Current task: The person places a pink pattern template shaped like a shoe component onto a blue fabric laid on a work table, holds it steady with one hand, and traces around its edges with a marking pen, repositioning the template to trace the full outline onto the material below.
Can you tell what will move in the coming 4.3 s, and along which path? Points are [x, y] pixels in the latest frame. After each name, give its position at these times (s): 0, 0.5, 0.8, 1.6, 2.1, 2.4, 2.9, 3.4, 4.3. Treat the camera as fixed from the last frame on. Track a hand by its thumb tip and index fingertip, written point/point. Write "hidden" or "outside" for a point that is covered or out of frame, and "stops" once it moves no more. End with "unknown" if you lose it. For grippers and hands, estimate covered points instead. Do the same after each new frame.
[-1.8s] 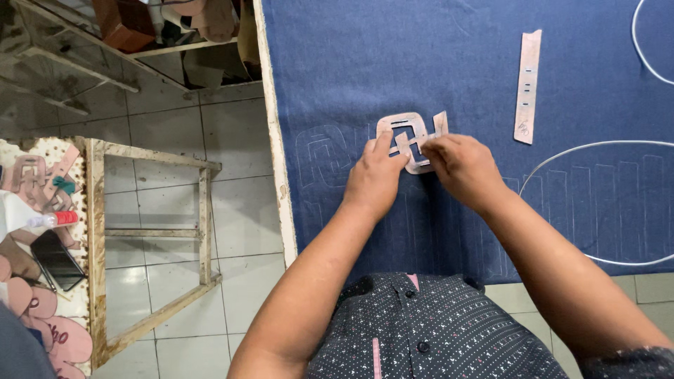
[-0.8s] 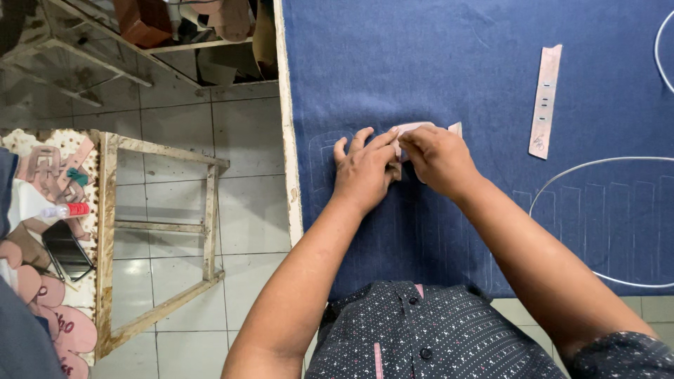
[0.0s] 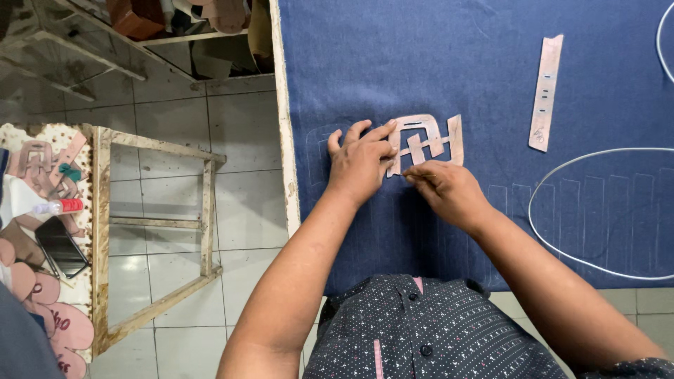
thin marking pen: [415, 176] [407, 177] [405, 178] [423, 144] [426, 132] [436, 130] [437, 146] [447, 168] [463, 129]
left hand: [389, 162]/[393, 155] [388, 160]/[391, 155] [389, 161]/[392, 154] [396, 166]/[394, 153] [394, 164]/[412, 152] [410, 166]/[410, 159] [417, 162]/[417, 148] [422, 168]/[415, 156] [421, 166]/[434, 141]
right hand: [412, 181]/[409, 174] [405, 182]/[401, 175] [405, 183]/[399, 177] [420, 148]/[419, 142] [418, 139]/[419, 132] [425, 137]/[425, 131] [433, 147]/[431, 142] [441, 169]/[440, 164] [456, 132]/[458, 126]

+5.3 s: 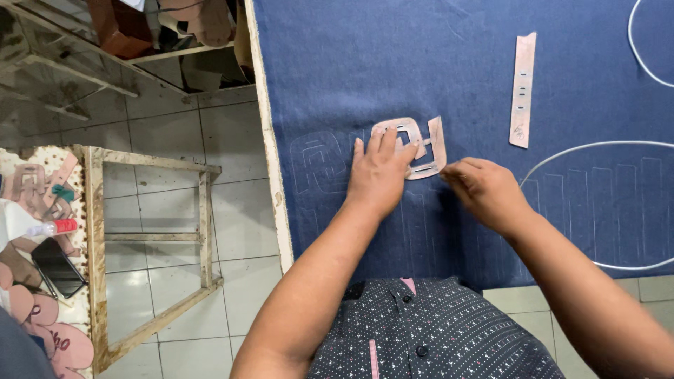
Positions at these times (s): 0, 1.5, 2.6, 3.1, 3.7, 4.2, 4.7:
pink interlocking cut-out template: [408, 147] [409, 148] [405, 149] [404, 148] [400, 144] [394, 145] [434, 155]
pink slotted strip template: [522, 91] [522, 91] [522, 91] [522, 91] [522, 91] [520, 86] [571, 39]
thin marking pen: [452, 174] [436, 174] [428, 120] [425, 120] [548, 172] [506, 173] [513, 152]
left hand: [407, 170]/[415, 146] [388, 164]/[397, 150] [404, 174]/[398, 153] [401, 175]/[396, 153] [391, 170]/[387, 140] [388, 171]/[378, 137] [410, 178]/[396, 145]
right hand: [447, 176]/[447, 171] [427, 177]/[427, 172] [416, 124]/[414, 121] [417, 123]/[415, 121] [536, 179]/[546, 158] [507, 177]/[509, 153] [437, 157]/[408, 128]

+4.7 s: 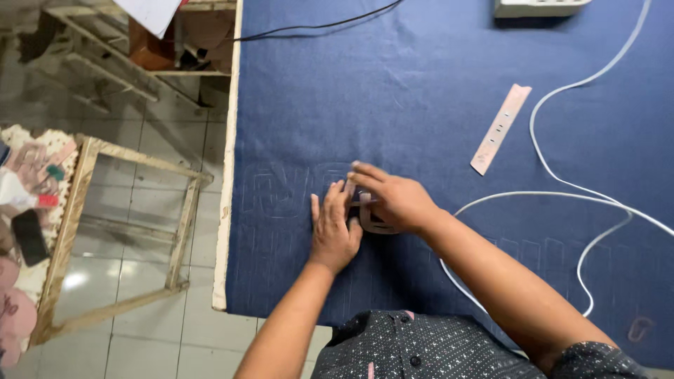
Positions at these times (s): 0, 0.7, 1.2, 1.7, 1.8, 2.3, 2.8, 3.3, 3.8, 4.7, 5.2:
pink interlocking cut-out template: [376, 203] [430, 193] [417, 196] stops
thin marking pen: [447, 215] [462, 193] [462, 190] [461, 186] [461, 186] hidden hidden hidden hidden hidden hidden
left hand: [354, 219]/[344, 188] [370, 226]/[361, 204] [382, 223]/[381, 203] [383, 223]/[381, 204] [382, 223]/[381, 204] [381, 224]/[380, 206] [382, 222]/[381, 204] [382, 223]/[381, 204] [383, 219]/[391, 204] [427, 244]/[424, 218] [423, 225]/[415, 201]
right hand: [378, 205]/[354, 176] [444, 201]/[467, 194] [453, 200]/[458, 176] [450, 199]/[453, 167] [450, 199]/[454, 168] [450, 202]/[454, 170] [450, 201]/[454, 169] [450, 201]/[454, 171] [449, 200]/[454, 172] [383, 211]/[384, 208] [394, 183]/[389, 183]

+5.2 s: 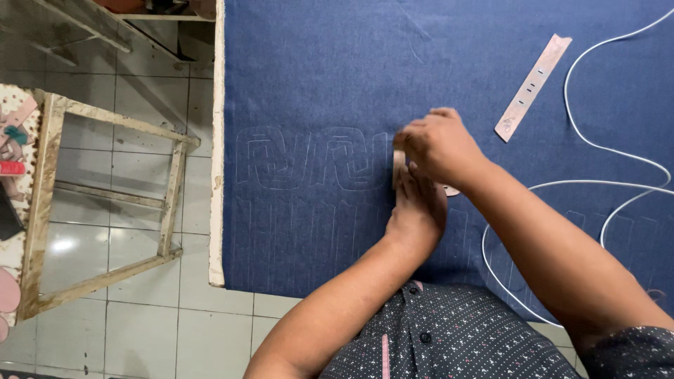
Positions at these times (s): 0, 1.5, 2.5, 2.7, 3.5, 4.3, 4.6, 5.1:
thin marking pen: hidden [467, 164] [453, 180] [448, 170] [418, 158] [422, 193] [413, 197] [426, 167]
left hand: [433, 195]/[425, 169] [421, 193]/[426, 171] [401, 183]/[417, 176] [398, 182]/[415, 173] [400, 183]/[397, 173] [395, 179]/[396, 173] [396, 179]/[397, 174] [402, 182]/[398, 174]
right hand: [405, 148]/[399, 149] [461, 170]/[461, 165] [447, 185]/[447, 177] [444, 173]/[445, 167] [415, 163]/[411, 154] [418, 200]/[414, 193] [410, 203]/[406, 194] [421, 170]/[421, 165]

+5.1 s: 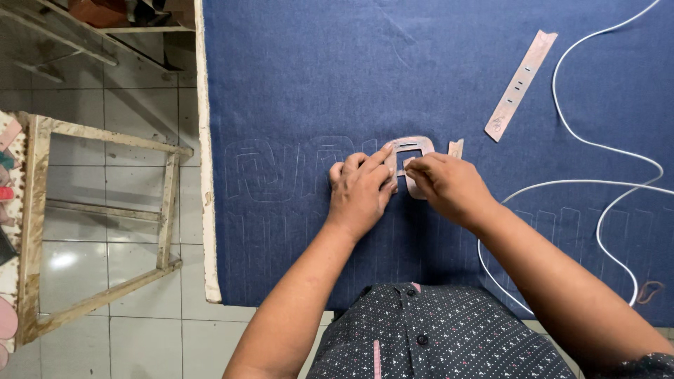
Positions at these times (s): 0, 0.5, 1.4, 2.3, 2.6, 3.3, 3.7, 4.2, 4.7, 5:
thin marking pen: [416, 171] [417, 163] [438, 183] [467, 151] [471, 139] [480, 141] [479, 156] [448, 210] [422, 196] [429, 199]
left hand: [394, 187]/[389, 179] [390, 187]/[400, 168] [415, 192]/[408, 174] [415, 187]/[427, 165] [415, 189]/[428, 165] [416, 190]/[428, 166] [417, 192]/[428, 167] [416, 194]/[421, 171] [396, 186]/[410, 152] [398, 185]/[410, 165]
right hand: [411, 173]/[411, 168] [413, 166]/[411, 160] [433, 187]/[430, 180] [458, 155]/[461, 150] [462, 142]/[464, 138] [472, 144]/[474, 140] [471, 162]/[472, 156] [445, 215]/[444, 207] [417, 199]/[417, 192] [423, 202]/[424, 196]

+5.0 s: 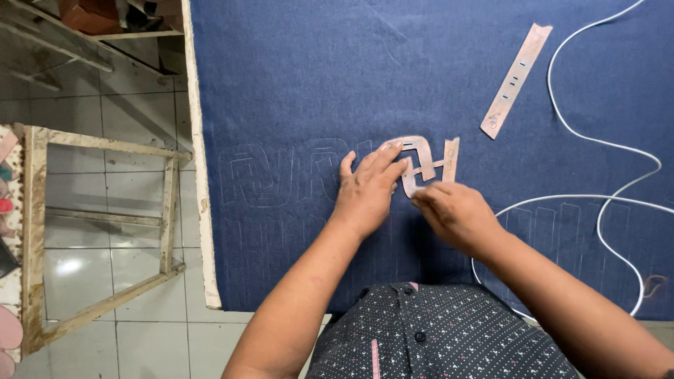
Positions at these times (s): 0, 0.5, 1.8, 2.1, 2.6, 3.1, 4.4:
pink interlocking cut-out template: [418, 168] [417, 169] [416, 164] [416, 162] [408, 160] [399, 161] [486, 158]
pink slotted strip template: [515, 81] [515, 81] [515, 81] [516, 78] [554, 60] [583, 63] [583, 63]
thin marking pen: [423, 198] [440, 195] [434, 136] [466, 139] [539, 136] [453, 163] [536, 178]
left hand: [392, 185]/[404, 164] [409, 194]/[405, 167] [407, 190]/[405, 160] [407, 188]/[403, 156] [398, 186]/[395, 152] [387, 187]/[384, 152] [443, 194]/[446, 173]
right hand: [417, 201]/[418, 195] [434, 199]/[435, 192] [427, 137]/[428, 135] [470, 150]/[464, 128] [536, 153]/[536, 128] [468, 176]/[452, 152] [523, 186]/[525, 167]

